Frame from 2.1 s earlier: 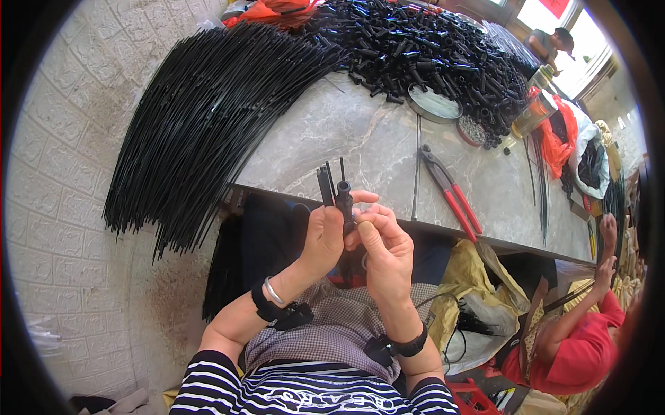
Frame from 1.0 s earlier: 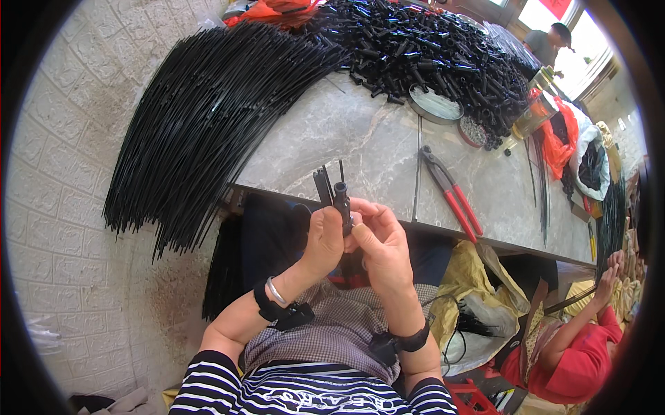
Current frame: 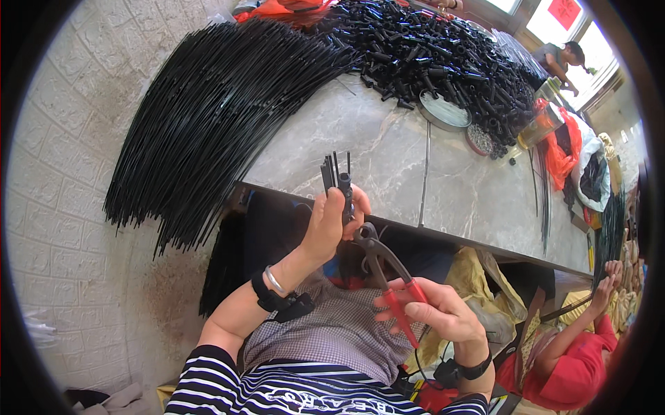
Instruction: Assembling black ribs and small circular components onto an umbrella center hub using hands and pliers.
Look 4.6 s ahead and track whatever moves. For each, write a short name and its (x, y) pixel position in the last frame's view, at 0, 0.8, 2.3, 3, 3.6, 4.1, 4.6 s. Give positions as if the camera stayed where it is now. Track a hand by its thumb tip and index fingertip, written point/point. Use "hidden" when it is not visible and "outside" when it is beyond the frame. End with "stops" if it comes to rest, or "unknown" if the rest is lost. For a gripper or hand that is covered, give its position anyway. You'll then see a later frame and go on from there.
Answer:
bundle of black umbrella ribs with hub: (339, 195) (340, 207) (243, 240) (334, 281) (400, 297) (382, 299) (395, 287)
red-handled pliers: (393, 280) (390, 282) (473, 205) stops
left hand: (326, 188)/(365, 209) (330, 206)/(367, 222) (96, 182)/(113, 181) (132, 237)/(145, 244) (383, 280)/(404, 237) (417, 257)/(440, 222) (432, 229)/(455, 204)
right hand: (410, 306)/(391, 285) (405, 302)/(387, 297) (500, 238)/(504, 224) (451, 291)/(443, 267) (416, 261)/(395, 261) (387, 265)/(357, 275) (415, 254)/(432, 230)

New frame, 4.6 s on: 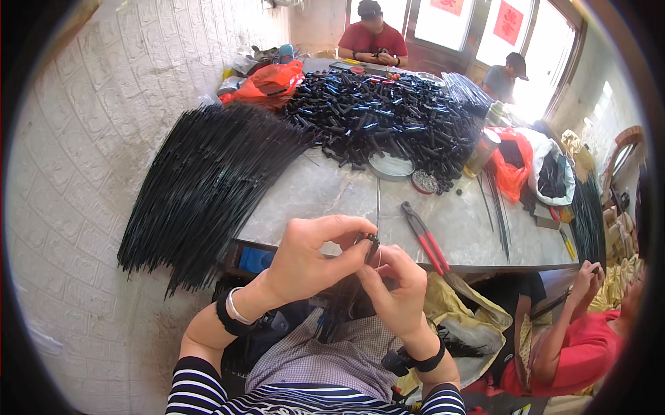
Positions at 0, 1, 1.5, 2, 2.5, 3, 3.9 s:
bundle of black umbrella ribs with hub: (345, 290) (359, 273) (359, 267) (362, 260) (367, 261) (363, 261) (361, 264)
right hand: (359, 269)/(368, 250) (437, 216)/(437, 208) (450, 187)/(445, 178) (450, 194)/(440, 177) (458, 195)/(450, 176) (458, 200)/(451, 181) (437, 200)/(442, 188)

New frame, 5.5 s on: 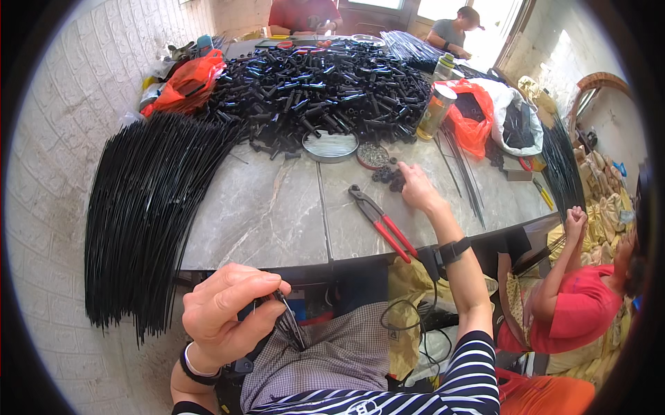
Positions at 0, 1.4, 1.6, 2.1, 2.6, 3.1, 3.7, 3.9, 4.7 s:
bundle of black umbrella ribs with hub: (287, 320) (280, 324) (277, 320) (280, 322) (276, 327) (281, 329) (285, 329) (281, 328) (287, 328)
small round black cap: hidden (399, 199) (403, 202) (400, 203) (400, 204) (396, 209) (396, 209) (396, 209) (315, 240)
left hand: (283, 302)/(278, 277) (273, 299)/(266, 274) (269, 292)/(262, 269) (255, 288)/(263, 265) (263, 296)/(257, 275) (269, 300)/(263, 278) (269, 300)/(263, 278) (268, 299)/(262, 277) (304, 271)/(293, 238)
right hand: (410, 182)/(399, 161) (398, 198)/(405, 196) (405, 196)/(408, 200) (413, 201)/(409, 195) (407, 208)/(401, 199) (414, 205)/(408, 197) (409, 209)/(405, 204) (405, 211)/(398, 202) (315, 274)/(308, 253)

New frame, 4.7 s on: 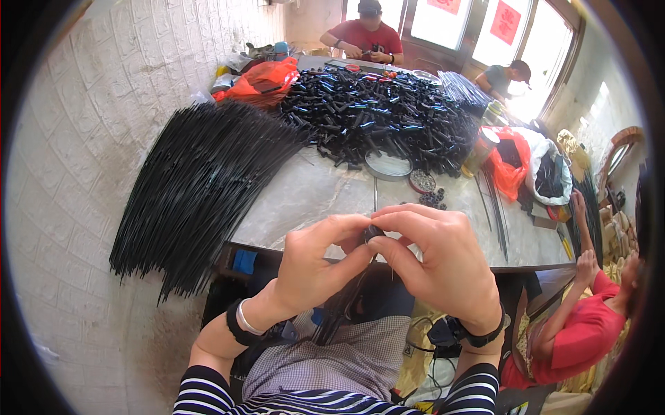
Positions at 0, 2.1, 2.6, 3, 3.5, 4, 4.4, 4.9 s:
bundle of black umbrella ribs with hub: (346, 293) (329, 299) (335, 295) (339, 291) (330, 294) (326, 284) stops
small round black cap: (373, 233) (346, 233) (335, 243) (331, 243) (316, 239) (314, 229) (321, 222) (329, 219)
left hand: (368, 249)/(369, 218) (339, 244)/(352, 220) (336, 251)/(351, 233) (334, 251)/(350, 236) (324, 250)/(339, 234) (317, 238)/(333, 216) (324, 232)/(337, 206) (327, 230)/(342, 206)
right hand: (386, 244)/(383, 228) (354, 249)/(364, 226) (349, 265)/(363, 251) (348, 269)/(357, 252) (332, 266)/(343, 255) (329, 255)/(340, 239) (334, 248)/(343, 237) (340, 245)/(350, 236)

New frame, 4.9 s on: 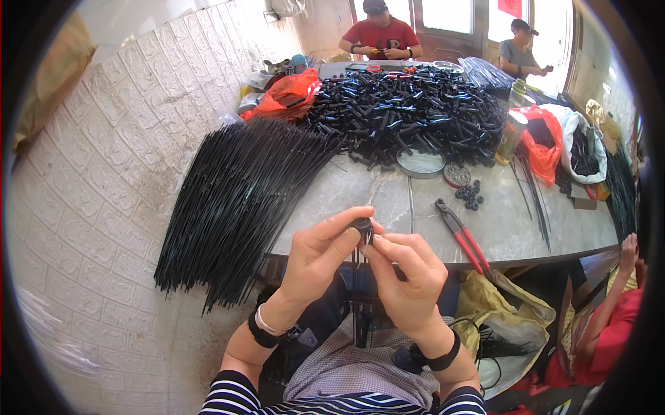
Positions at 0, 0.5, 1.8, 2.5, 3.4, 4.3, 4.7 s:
bundle of black umbrella ribs with hub: (362, 288) (362, 291) (364, 292) (354, 287) (342, 277) (330, 259) (340, 271)
red-handled pliers: (461, 233) (461, 233) (461, 233) (461, 233) (461, 233) (410, 288) (387, 307)
small round black cap: (362, 224) (362, 226) (378, 229) (359, 223) (339, 210) (332, 241) (343, 256)
left hand: (355, 236)/(368, 210) (356, 235)/(365, 207) (376, 251)/(381, 219) (363, 239)/(367, 212) (330, 220)/(358, 208) (311, 230)/(356, 230) (327, 243)/(364, 250)
right hand: (370, 249)/(378, 239) (372, 244)/(378, 237) (375, 264)/(379, 250) (358, 258)/(371, 247) (378, 255)/(381, 253) (432, 309)/(416, 301) (417, 322)/(393, 320)

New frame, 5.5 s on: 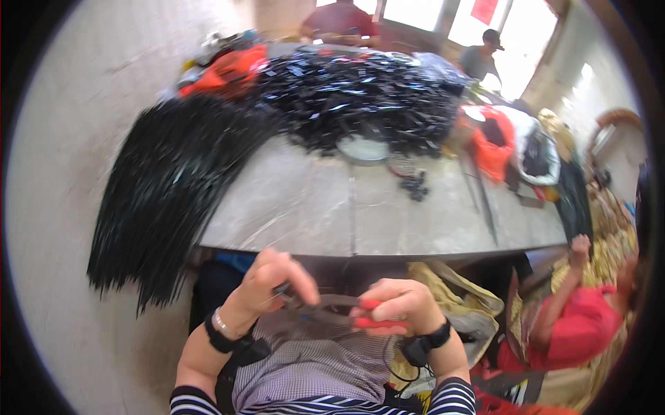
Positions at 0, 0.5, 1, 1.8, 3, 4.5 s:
bundle of black umbrella ribs with hub: (285, 298) (282, 242) (309, 258) (304, 271) (298, 263) (293, 268)
red-handled pliers: (348, 310) (408, 225) (395, 234) (395, 234) (398, 228) (344, 288)
small round black cap: (282, 287) (283, 227) (311, 245) (308, 260) (301, 257) (296, 261)
left hand: (291, 277)/(305, 293) (260, 208)/(308, 216) (289, 226)/(328, 219) (291, 250)/(307, 217) (285, 252)/(314, 259) (288, 239)/(317, 257)
right hand: (380, 317)/(357, 321) (409, 248)/(413, 227) (321, 278)/(330, 243) (312, 278)/(324, 246) (385, 247)/(398, 228) (362, 311)/(353, 285)

